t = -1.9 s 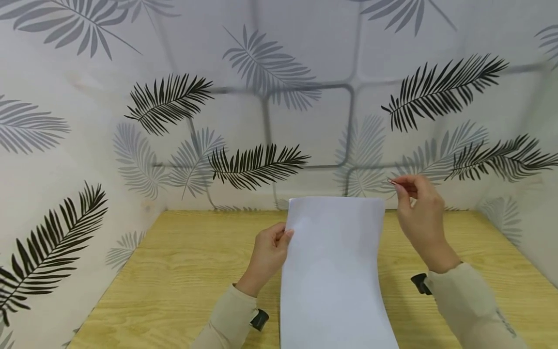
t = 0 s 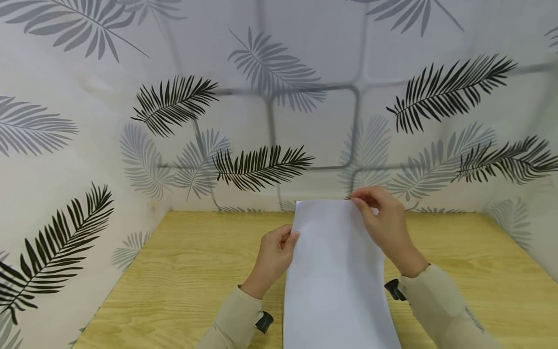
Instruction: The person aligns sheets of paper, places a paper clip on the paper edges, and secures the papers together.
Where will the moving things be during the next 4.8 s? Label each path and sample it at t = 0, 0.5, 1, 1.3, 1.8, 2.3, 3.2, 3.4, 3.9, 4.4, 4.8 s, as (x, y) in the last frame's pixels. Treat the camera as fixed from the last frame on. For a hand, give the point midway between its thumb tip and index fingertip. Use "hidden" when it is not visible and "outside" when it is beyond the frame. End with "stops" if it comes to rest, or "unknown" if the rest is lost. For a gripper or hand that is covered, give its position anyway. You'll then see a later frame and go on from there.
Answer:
red paper clip: (348, 198) (333, 201) (326, 201) (324, 201) (325, 204) (324, 206) (324, 204) (324, 203) (320, 206) (318, 209) (316, 209)
right hand: (348, 196) (335, 198) (328, 199) (328, 198) (327, 199) (324, 202) (322, 204) stops

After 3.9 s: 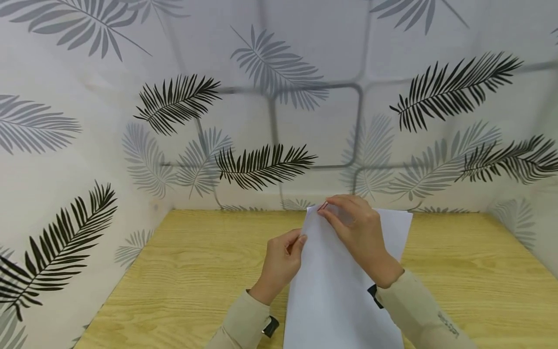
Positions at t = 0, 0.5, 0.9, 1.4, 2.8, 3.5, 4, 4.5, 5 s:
stack of white paper sheets: (340, 281) (341, 281) (341, 280) (344, 278) (334, 270) (337, 252) (335, 246) (334, 251) (332, 256)
red paper clip: (323, 206) (320, 208) (318, 208) (313, 205) (293, 195) (298, 176) (296, 170) (299, 179) (300, 186)
left hand: (308, 231) (309, 231) (308, 231) (303, 229) (288, 221) (290, 220) (290, 225) (294, 233) (294, 239)
right hand: (321, 206) (319, 207) (321, 205) (385, 191) (361, 252) (365, 238) (362, 228) (360, 233) (356, 237)

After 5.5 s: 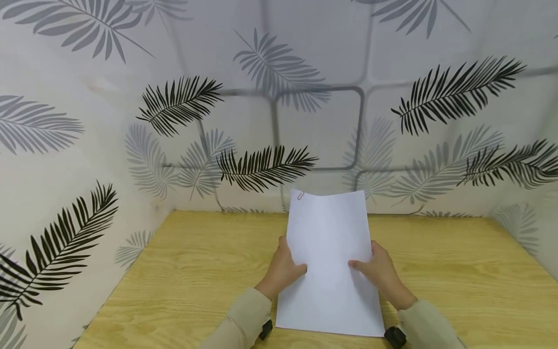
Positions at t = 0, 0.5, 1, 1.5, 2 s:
stack of white paper sheets: (329, 262) (328, 266) (325, 271) (325, 274) (326, 276)
red paper clip: (301, 196) (301, 201) (302, 207) (302, 214) (299, 216)
right hand: (353, 247) (349, 251) (347, 254) (345, 257) (347, 259)

